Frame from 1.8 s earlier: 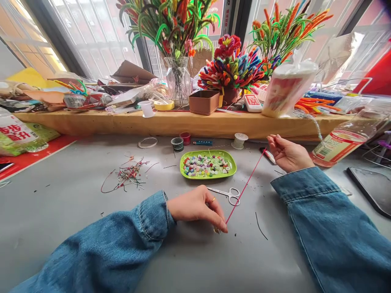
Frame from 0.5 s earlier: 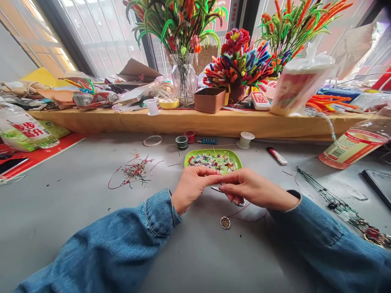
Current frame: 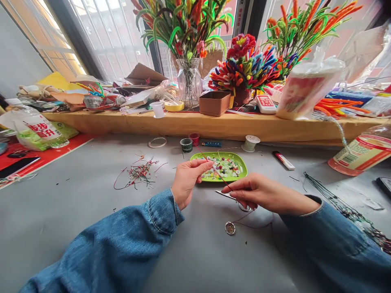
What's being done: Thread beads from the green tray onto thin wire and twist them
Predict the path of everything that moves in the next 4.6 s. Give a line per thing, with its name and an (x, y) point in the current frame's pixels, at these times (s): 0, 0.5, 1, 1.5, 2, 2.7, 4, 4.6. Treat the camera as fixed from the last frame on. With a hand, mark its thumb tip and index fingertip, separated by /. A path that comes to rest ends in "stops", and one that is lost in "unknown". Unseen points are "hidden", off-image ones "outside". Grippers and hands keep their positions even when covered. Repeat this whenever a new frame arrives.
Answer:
thin red cord: (230, 188) (235, 196) (237, 202) (234, 205) (232, 202) (233, 201) (233, 205) (226, 196)
left hand: (214, 164)/(212, 164) (217, 165)/(216, 165) (213, 163)/(214, 162) (221, 169)/(222, 167) (220, 170)/(221, 166) (221, 171)/(222, 171) (221, 192)/(227, 190) (220, 187)/(219, 192)
right hand: (229, 193)/(221, 198) (232, 174)/(226, 169) (224, 180)/(223, 185) (225, 172)/(218, 174) (224, 176)/(218, 184) (224, 176)/(221, 174) (228, 191)/(228, 197) (225, 188)/(218, 192)

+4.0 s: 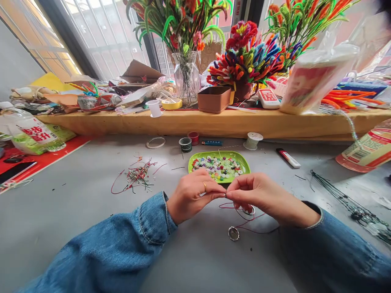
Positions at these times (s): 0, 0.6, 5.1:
thin red cord: (237, 210) (229, 201) (258, 189)
left hand: (223, 196)/(230, 194) (222, 191)/(221, 195) (234, 255)/(236, 265)
right hand: (231, 194)/(230, 201) (228, 192)/(221, 196) (243, 166)/(243, 169)

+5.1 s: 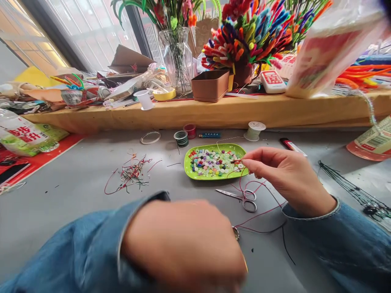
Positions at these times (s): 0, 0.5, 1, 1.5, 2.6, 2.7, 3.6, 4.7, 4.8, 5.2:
thin red cord: (260, 187) (260, 185) (260, 185) (251, 185) (253, 216) stops
left hand: (232, 263)/(234, 275) (211, 165)/(215, 168) (219, 171)/(219, 171) (229, 162)/(227, 160) (231, 162)/(227, 161) (231, 162)/(227, 162) (231, 163)/(227, 161) stops
right hand: (243, 161)/(242, 164) (242, 162)/(242, 165) (243, 163)/(242, 165) (245, 165)/(244, 167) (248, 170)/(242, 171) (248, 170)/(241, 170) (248, 169)/(242, 169) (245, 170)/(240, 171) stops

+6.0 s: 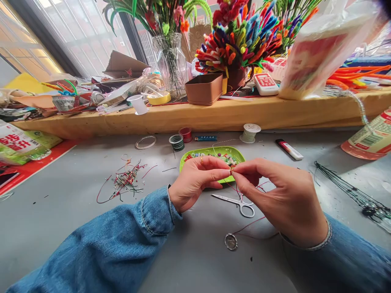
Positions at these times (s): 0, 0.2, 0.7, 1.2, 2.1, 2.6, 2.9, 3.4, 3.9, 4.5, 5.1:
thin red cord: (247, 225) (247, 225) (251, 225) (257, 227) (277, 208) (271, 206) (263, 202) (232, 199) (235, 190) (251, 155) (241, 176)
round metal pendant: (231, 242) (231, 242) (231, 242) (231, 242) (231, 242) (231, 242) (231, 242) (231, 243) (230, 237) (226, 202) (227, 194)
left hand: (231, 172)/(228, 168) (231, 173)/(229, 169) (229, 171)/(232, 169) (229, 166)/(228, 170) (239, 155)/(254, 165) (254, 169)/(258, 175) (258, 177)/(257, 183) (242, 174)/(245, 179) (240, 172)/(243, 178) (244, 186)/(242, 191) (239, 186)/(239, 189)
right hand: (239, 176)/(235, 174) (239, 176)/(233, 173) (236, 169)/(233, 180) (235, 171)/(233, 176) (263, 149)/(249, 159) (261, 146)/(251, 152) (259, 144)/(252, 147) (266, 141)/(271, 140) (252, 152)/(245, 153) (258, 149)/(250, 141) (245, 177)/(238, 179)

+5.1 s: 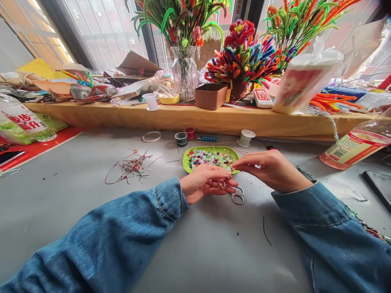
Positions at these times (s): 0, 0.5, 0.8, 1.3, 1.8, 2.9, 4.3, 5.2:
thin red cord: (236, 167) (238, 166) (235, 171) (241, 169) (247, 152) (247, 152) (234, 168) (239, 152)
round metal pendant: (222, 185) (225, 180) (226, 181) (224, 181) hidden (225, 175) (227, 180) (223, 177)
left hand: (234, 173)/(233, 177) (232, 174)/(235, 174) (231, 174)/(237, 176) (230, 177)/(234, 176) (229, 173)/(230, 172) (227, 170)/(225, 171) (233, 175)/(234, 175) (226, 168)/(227, 170)
right hand: (239, 168)/(233, 170) (241, 167)/(233, 162) (238, 173)/(233, 176) (250, 168)/(247, 169) (236, 175)/(227, 172) (237, 174)/(234, 178) (238, 168)/(231, 168) (228, 163)/(227, 169)

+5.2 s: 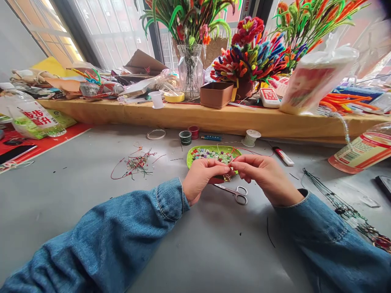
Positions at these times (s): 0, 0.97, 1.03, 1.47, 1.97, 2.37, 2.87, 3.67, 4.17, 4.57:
thin red cord: (244, 152) (237, 149) (238, 148) (236, 160) (262, 153) (236, 152) (249, 151) (257, 150) (253, 151) (240, 150)
round metal pendant: (227, 177) (221, 167) (222, 166) (220, 170) (213, 165) (214, 168) (215, 173) (224, 166) stops
left hand: (231, 167)/(231, 169) (221, 159)/(222, 161) (221, 159)/(222, 161) (218, 161)/(218, 162) (211, 156)/(209, 160) (215, 159)/(212, 161) (219, 163)/(219, 165) (227, 173)/(223, 165) (226, 172)/(222, 166) (225, 172)/(223, 168)
right hand: (233, 163)/(231, 169) (234, 158)/(235, 161) (235, 158)/(234, 160) (246, 153)/(248, 154) (306, 132)/(305, 144) (238, 157)/(238, 156) (221, 173)/(215, 174) (229, 160)/(226, 166) stops

